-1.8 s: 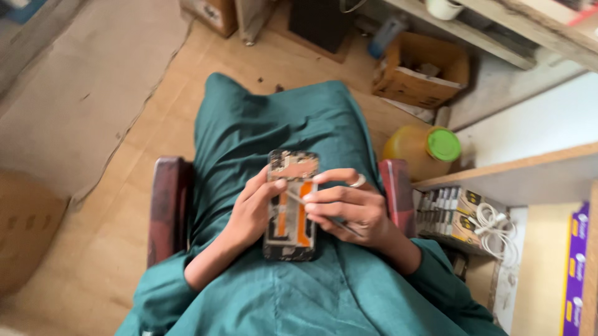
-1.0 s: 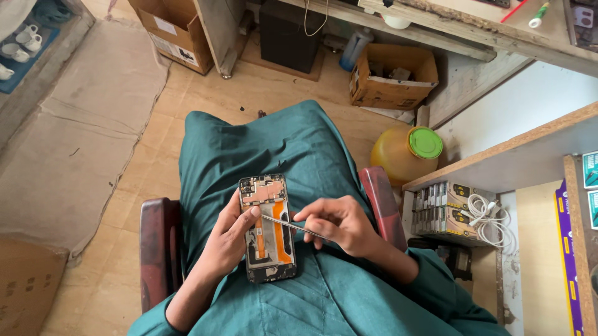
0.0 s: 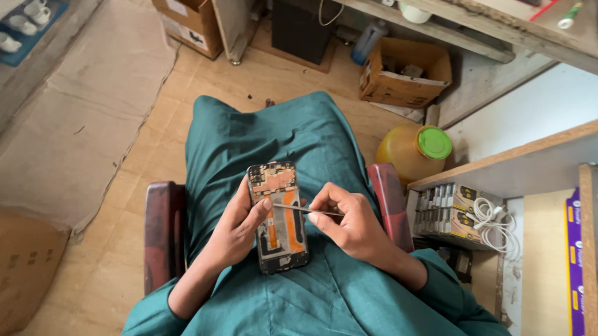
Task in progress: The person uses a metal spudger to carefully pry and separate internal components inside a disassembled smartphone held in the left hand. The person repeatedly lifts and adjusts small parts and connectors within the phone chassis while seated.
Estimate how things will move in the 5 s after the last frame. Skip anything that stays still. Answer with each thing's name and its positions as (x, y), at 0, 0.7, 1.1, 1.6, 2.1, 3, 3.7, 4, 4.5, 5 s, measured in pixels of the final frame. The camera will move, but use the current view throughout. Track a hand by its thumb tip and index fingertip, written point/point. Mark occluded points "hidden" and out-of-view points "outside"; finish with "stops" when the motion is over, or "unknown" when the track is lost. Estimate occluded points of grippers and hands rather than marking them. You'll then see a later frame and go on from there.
disassembled smartphone: (278, 217) (279, 217) (292, 209) stops
thin metal tweezers / spudger: (308, 210) (308, 211) (321, 208) (324, 209) (316, 208) (316, 203) (314, 204) (314, 204) (316, 204) (316, 200)
left hand: (269, 199)/(277, 174) (271, 203)/(278, 171) (283, 212)/(283, 161) (282, 220)/(285, 161) (283, 222)/(285, 162) (284, 212)/(284, 163) (282, 210)/(285, 165) stops
right hand: (312, 216)/(317, 213) (310, 215)/(316, 215) (323, 211)/(322, 204) (324, 210)/(326, 204) (324, 211)/(322, 205) (325, 206)/(323, 204) (319, 206)/(317, 199) (317, 205)/(315, 198) (315, 207)/(319, 198) (317, 202)/(320, 195)

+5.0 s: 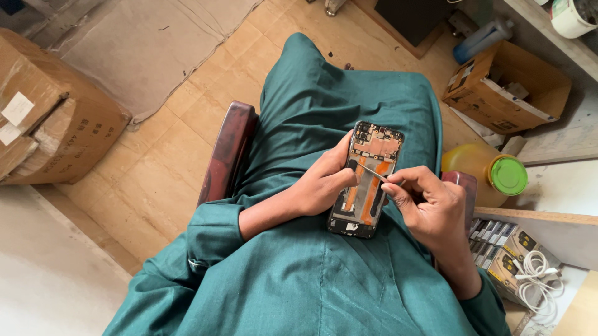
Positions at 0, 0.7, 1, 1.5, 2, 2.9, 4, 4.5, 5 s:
disassembled smartphone: (365, 180) (364, 178) (366, 180) (365, 180) (364, 181) (364, 179) (369, 177) (347, 179) (340, 179)
thin metal tweezers / spudger: (387, 181) (386, 178) (392, 186) (390, 177) (394, 175) (392, 175) (394, 181) (377, 183) (365, 179)
left hand: (353, 177)/(375, 136) (353, 173)/(372, 130) (353, 177)/(374, 134) (354, 177)/(376, 136) (352, 180)/(375, 137) (353, 179)/(375, 136) (352, 179)/(373, 127) (337, 176)/(356, 137) (331, 172)/(349, 140)
right hand: (387, 184)/(393, 178) (391, 183)/(394, 176) (390, 187)/(398, 182) (394, 177)/(400, 173) (400, 175)/(402, 174) (394, 176)/(401, 177) (403, 188)/(407, 182) (387, 190)/(387, 177) (372, 189)/(372, 172)

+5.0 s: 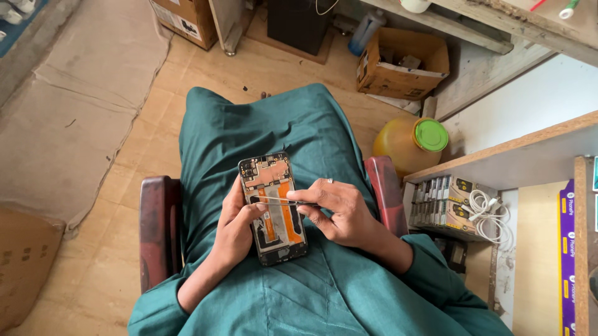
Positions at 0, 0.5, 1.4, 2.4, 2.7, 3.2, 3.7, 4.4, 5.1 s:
disassembled smartphone: (273, 209) (272, 208) (271, 210) (270, 210) (280, 206) (294, 199) stops
thin metal tweezers / spudger: (291, 202) (293, 198) (293, 199) (292, 199) (295, 197) (310, 198) stops
left hand: (262, 206)/(267, 171) (260, 200)/(265, 170) (257, 199)/(265, 174) (256, 201)/(264, 172) (269, 208)/(271, 166) (283, 205)/(286, 163) stops
right hand: (301, 207)/(292, 193) (302, 204)/(292, 187) (302, 204)/(288, 187) (306, 203)/(288, 186) (314, 200)/(297, 188) (319, 199)/(307, 189) stops

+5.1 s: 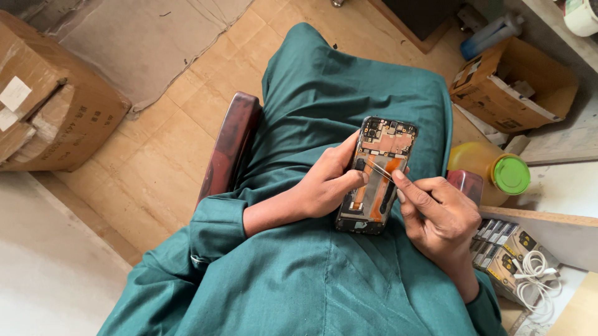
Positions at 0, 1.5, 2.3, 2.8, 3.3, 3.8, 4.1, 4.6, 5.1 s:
thin metal tweezers / spudger: (394, 181) (395, 179) (393, 181) (393, 182) (399, 183) (406, 188) (404, 189) (403, 182) (399, 183)
left hand: (362, 177)/(386, 136) (361, 174)/(385, 135) (362, 175)/(389, 136) (364, 175)/(387, 136) (375, 164)/(388, 142) (372, 160)/(386, 141) (372, 164)/(385, 140) (373, 169)/(386, 131) (364, 174)/(382, 129)
right hand: (402, 190)/(398, 172) (402, 186)/(397, 177) (403, 187)/(398, 174) (401, 189)/(397, 173) (402, 186)/(403, 178) (413, 190)/(418, 185) (426, 186)/(409, 199) (417, 188)/(414, 195) (415, 191)/(414, 178)

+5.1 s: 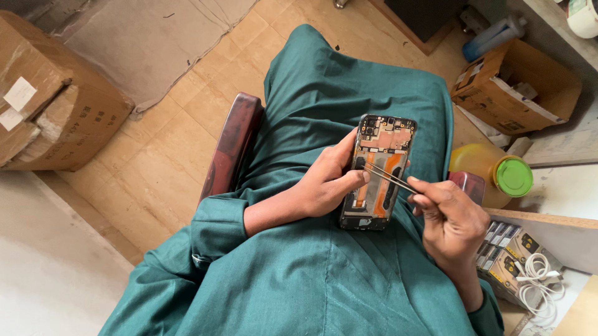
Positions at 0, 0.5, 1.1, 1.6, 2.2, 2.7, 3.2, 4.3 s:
left hand: (365, 175)/(384, 130) (363, 176)/(383, 132) (364, 178)/(382, 134) (366, 176)/(388, 136) (375, 168)/(388, 141) (375, 167)/(387, 146) (375, 170)/(387, 145) (380, 161)/(389, 137)

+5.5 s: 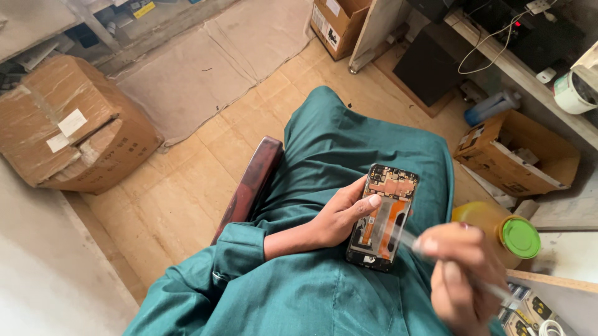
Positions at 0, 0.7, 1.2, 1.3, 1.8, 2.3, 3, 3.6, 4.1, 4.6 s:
disassembled smartphone: (382, 217) (380, 218) (379, 218) (379, 217) (372, 213) (380, 229) (385, 234) stops
thin metal tweezers / spudger: (450, 265) hidden hidden hidden (449, 244) (449, 255) (432, 248) (432, 243) (428, 245) (427, 245)
left hand: (376, 198)/(396, 185) (376, 202)/(393, 188) (376, 216)/(391, 184) (374, 217)/(391, 186) (368, 208)/(384, 182) (377, 227)/(398, 198) (382, 237)/(402, 205) stops
right hand: (442, 259)/(433, 246) outside outside/(463, 325) (459, 320)/(454, 302) (424, 228)/(429, 222) (419, 235)/(425, 230) (406, 227)/(406, 225) (404, 224)/(405, 223) (398, 225)/(400, 226) (399, 225)/(402, 226)

